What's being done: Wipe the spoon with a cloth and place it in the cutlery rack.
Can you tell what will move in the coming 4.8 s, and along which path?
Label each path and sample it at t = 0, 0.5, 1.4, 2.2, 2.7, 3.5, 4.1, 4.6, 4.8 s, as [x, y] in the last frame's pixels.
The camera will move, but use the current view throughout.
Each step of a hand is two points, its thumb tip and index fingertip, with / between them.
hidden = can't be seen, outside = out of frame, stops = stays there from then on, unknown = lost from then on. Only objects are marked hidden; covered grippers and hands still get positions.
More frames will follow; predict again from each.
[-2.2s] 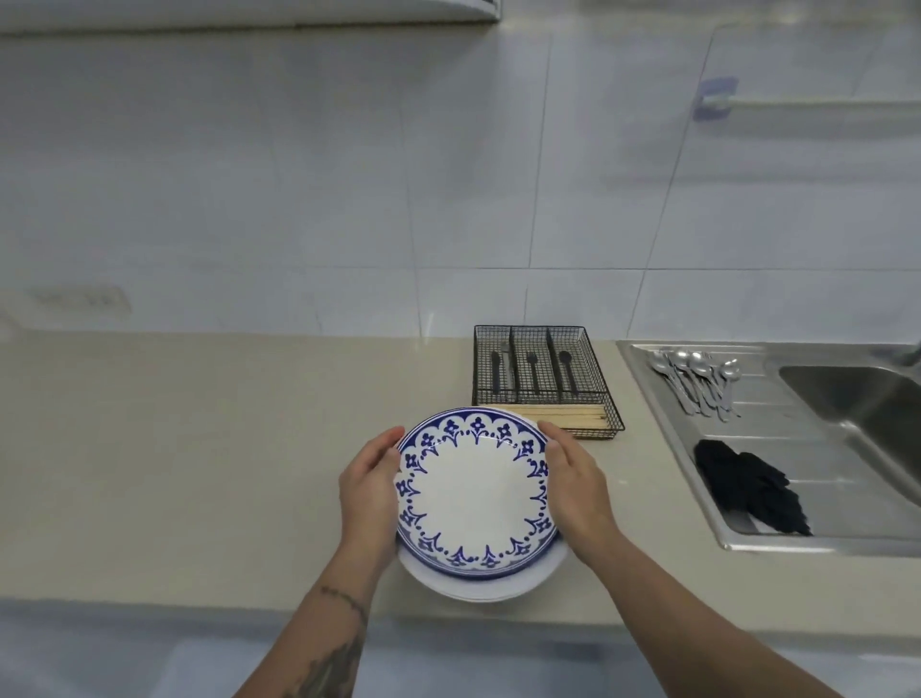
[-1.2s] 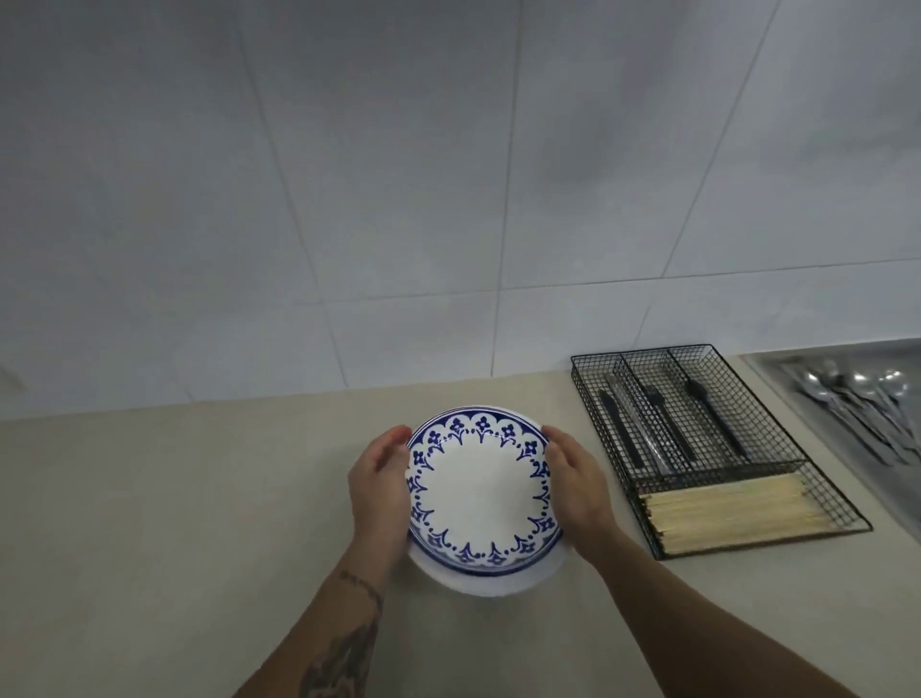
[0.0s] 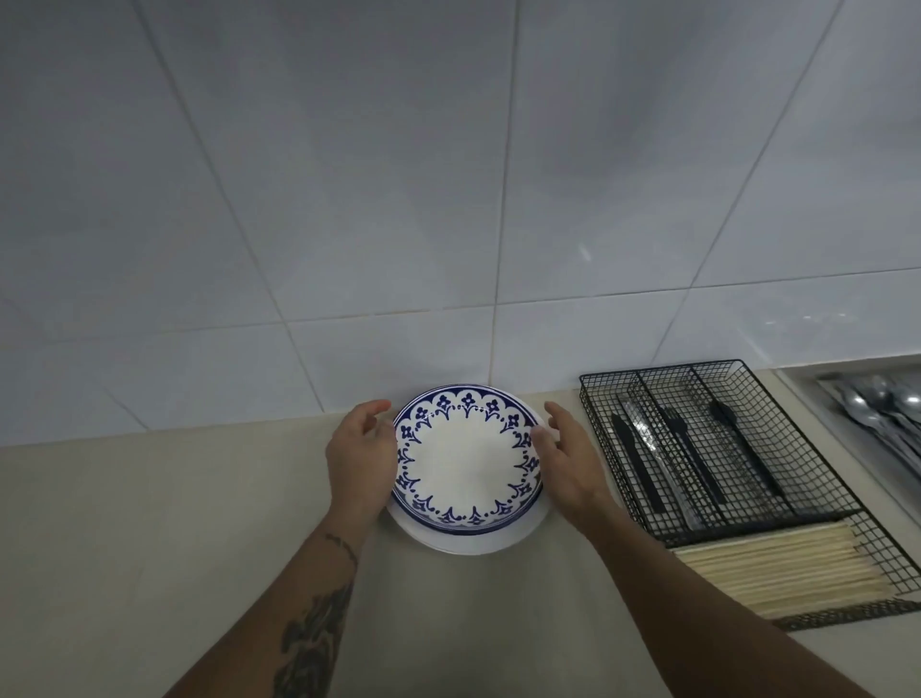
stack of blue-patterned and white plates: [466, 465] [448, 447] stops
black cloth: outside outside outside [910, 579] outside outside outside outside outside
left hand: [387, 420]/[391, 402] [562, 552]/[586, 530] outside outside outside outside outside outside outside
right hand: [534, 423]/[545, 400] [793, 601]/[777, 551] outside outside outside outside outside outside outside

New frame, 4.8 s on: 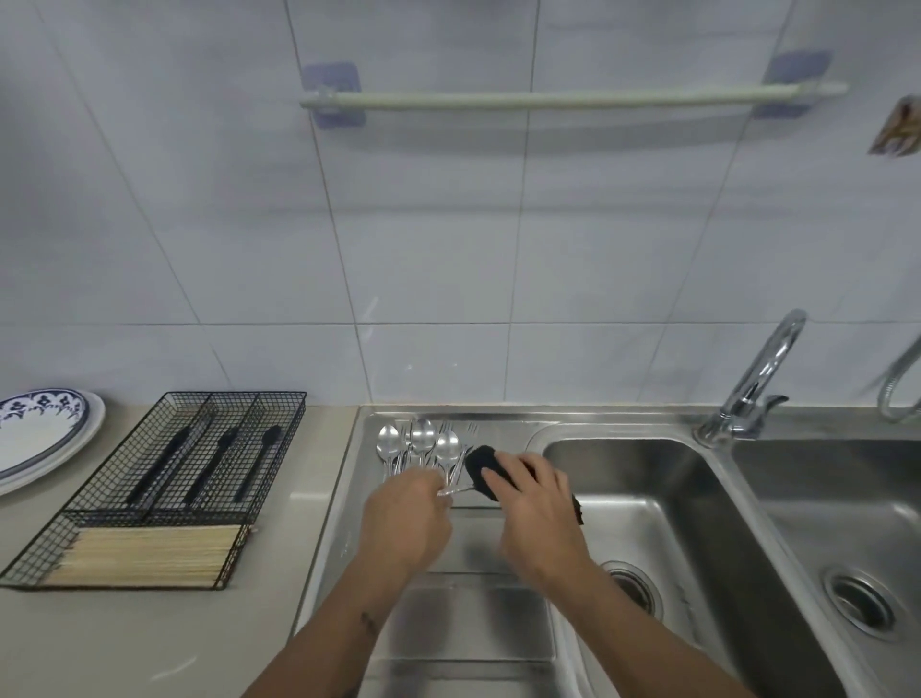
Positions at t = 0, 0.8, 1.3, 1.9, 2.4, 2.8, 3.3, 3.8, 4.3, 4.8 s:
black cloth: [484, 469] [416, 477] [454, 464] [432, 508] [393, 492] [463, 477] [399, 474] [395, 489] [379, 503] [358, 474]
metal spoon: [455, 491] [381, 514] [406, 502] [371, 498] [353, 488] [384, 482] [366, 481] [361, 486] [311, 488] [242, 440]
left hand: [446, 484]/[445, 493] [352, 524]/[348, 557] [357, 538]/[387, 542] [357, 489]/[364, 493] [342, 481]/[353, 483] [331, 479]/[338, 477] [335, 475]/[345, 475] [333, 478]/[341, 482] [285, 471]/[291, 473] [245, 431]/[242, 432]
right hand: [510, 531]/[483, 475] [440, 543]/[420, 478] [476, 509]/[459, 456] [450, 547]/[432, 493] [419, 556]/[396, 492] [485, 506]/[468, 464] [419, 551]/[398, 472] [417, 548]/[389, 483] [403, 532]/[374, 482] [375, 475]/[345, 445]

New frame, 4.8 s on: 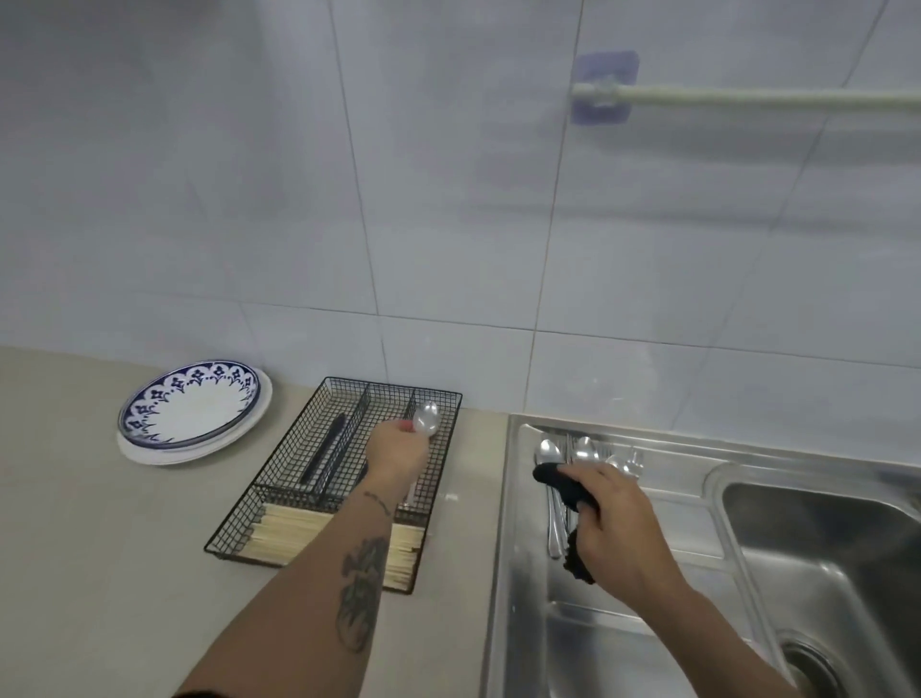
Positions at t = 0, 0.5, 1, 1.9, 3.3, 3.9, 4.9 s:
black cloth: [570, 498] [599, 497] [639, 534] [662, 557] [670, 551] [678, 516] [696, 526]
metal spoon: [422, 439] [435, 437] [435, 452] stops
metal spoon: [550, 489] [550, 489] [558, 468] [575, 491] [646, 586] [602, 533] [605, 508]
left hand: [430, 432]/[425, 432] [432, 447]/[438, 434] [561, 490]/[555, 495] [551, 487]/[555, 485] [620, 565]/[632, 593] [597, 527]/[600, 519] [601, 504]/[603, 501]
right hand: [588, 503]/[556, 465] [610, 505]/[585, 468] [650, 552]/[629, 508] [678, 567]/[662, 525] [710, 650]/[681, 556] [717, 572]/[692, 501] [732, 566]/[694, 499]

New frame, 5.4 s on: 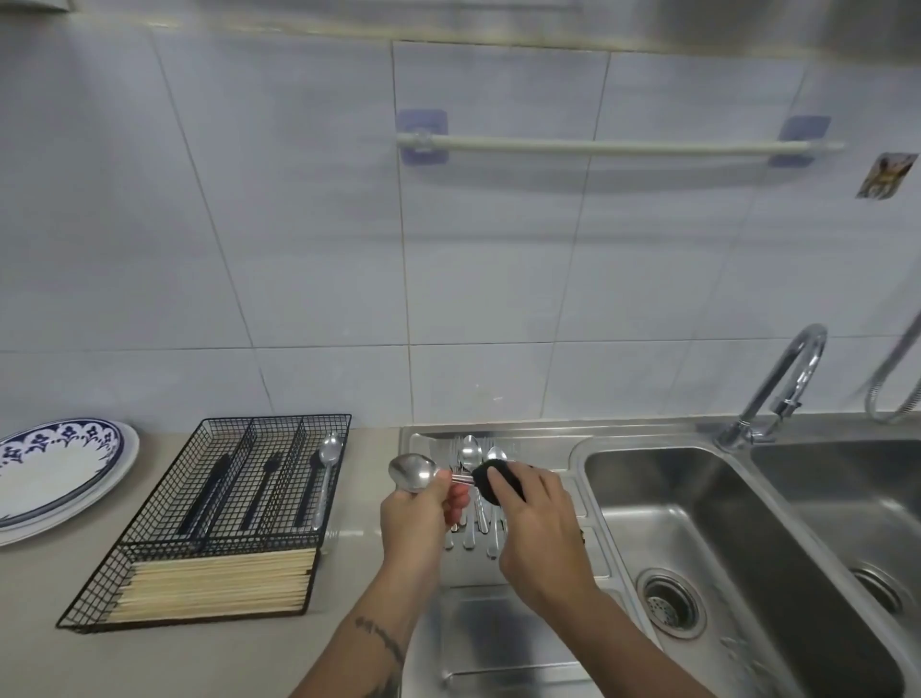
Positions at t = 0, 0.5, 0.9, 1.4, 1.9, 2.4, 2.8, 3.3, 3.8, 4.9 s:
black cloth: [494, 481] [483, 491] [455, 496] [492, 500] [521, 519] [538, 510] [499, 470] [523, 486] [550, 514] [494, 517]
metal spoon: [449, 476] [342, 474] [313, 466] [317, 476] stops
metal spoon: [471, 463] [471, 463] [471, 463] [471, 463] [472, 469] [474, 473] [473, 494] [474, 522] [483, 540] [457, 505]
left hand: [445, 474]/[457, 484] [345, 462]/[354, 479] [306, 472]/[316, 466] [363, 460]/[367, 444] [479, 484]/[473, 494] [471, 489]/[472, 485] [469, 505]/[469, 515] [455, 525]/[459, 541] [468, 545]/[484, 558] [467, 513]/[469, 505]
right hand: [511, 548]/[490, 473] [514, 520]/[485, 471] [482, 518]/[453, 476] [517, 523]/[489, 482] [535, 531]/[531, 490] [558, 529]/[536, 490] [525, 510]/[502, 462] [566, 546]/[536, 472] [582, 551]/[559, 483] [530, 592]/[497, 511]

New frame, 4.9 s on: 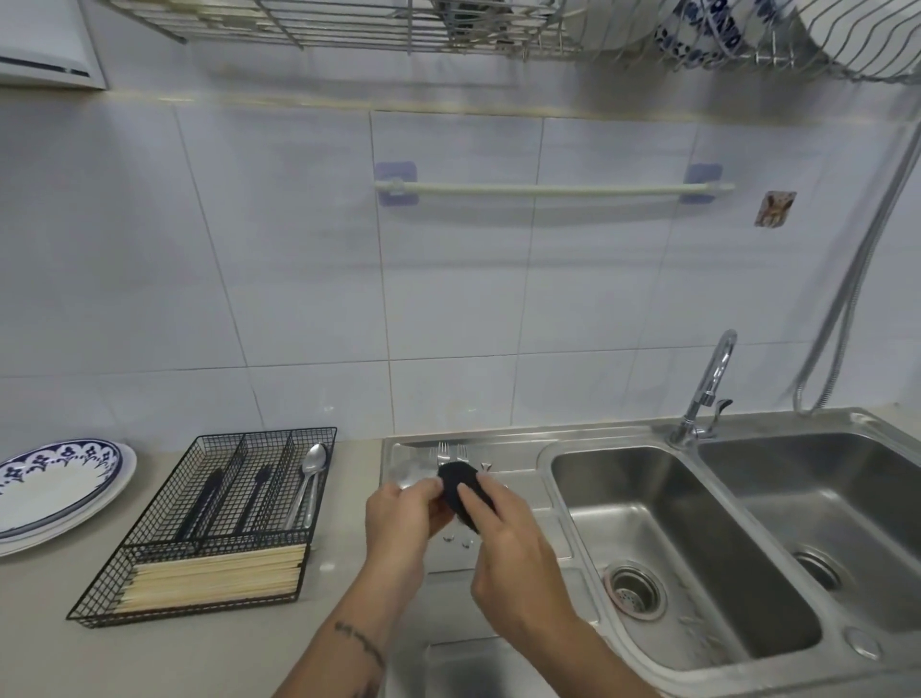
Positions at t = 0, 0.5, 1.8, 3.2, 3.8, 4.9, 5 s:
black cloth: [460, 488] [490, 493] [484, 499] [407, 504] [516, 497] [520, 505] [503, 512]
metal spoon: [430, 481] [433, 485] [430, 495] [311, 468] [308, 480] stops
left hand: [439, 488]/[440, 482] [424, 485]/[424, 477] [397, 483]/[399, 484] [302, 474]/[295, 449] [445, 505]/[451, 492] [482, 536]/[491, 534] [482, 528]/[492, 533]
right hand: [492, 549]/[463, 482] [517, 538]/[484, 476] [506, 553]/[475, 488] [421, 511]/[396, 486] [524, 511]/[507, 480] [541, 530]/[518, 488] [528, 549]/[504, 500]

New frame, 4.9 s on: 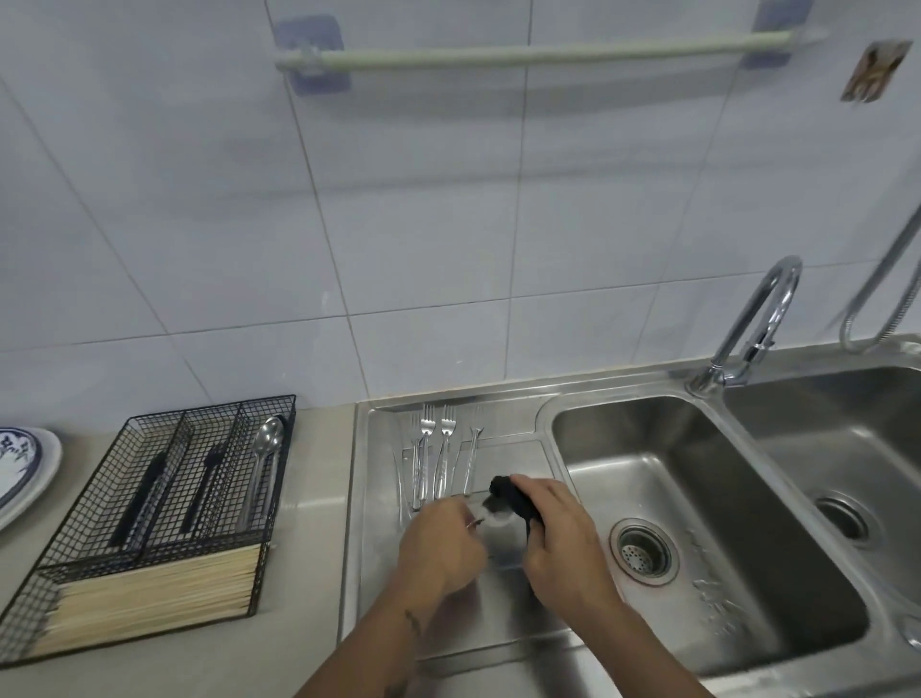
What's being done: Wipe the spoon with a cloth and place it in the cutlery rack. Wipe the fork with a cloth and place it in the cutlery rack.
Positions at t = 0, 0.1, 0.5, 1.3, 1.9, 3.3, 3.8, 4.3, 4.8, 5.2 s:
black cloth: [512, 498] [491, 508] [491, 520] [523, 525] [505, 519] [347, 501] [349, 517] [391, 500] [465, 496] [480, 507]
metal spoon: [481, 518] [472, 527] [464, 531] [446, 523] [433, 498] [290, 483] [250, 457] [252, 459] [248, 468] [248, 468]
left hand: [466, 535]/[478, 528] [466, 529]/[478, 533] [458, 533]/[467, 527] [434, 549]/[455, 552] [433, 500]/[435, 499] [281, 479]/[289, 490] [228, 456]/[230, 452] [246, 470]/[254, 452] [372, 485]/[380, 473] [406, 466]/[417, 466]
right hand: [539, 528]/[509, 478] [523, 553]/[492, 494] [528, 573]/[479, 517] [541, 557]/[514, 486] [542, 576]/[494, 493] [382, 574]/[334, 504] [373, 523]/[329, 494] [415, 510]/[375, 481] [486, 522]/[459, 481] [495, 532]/[487, 486]

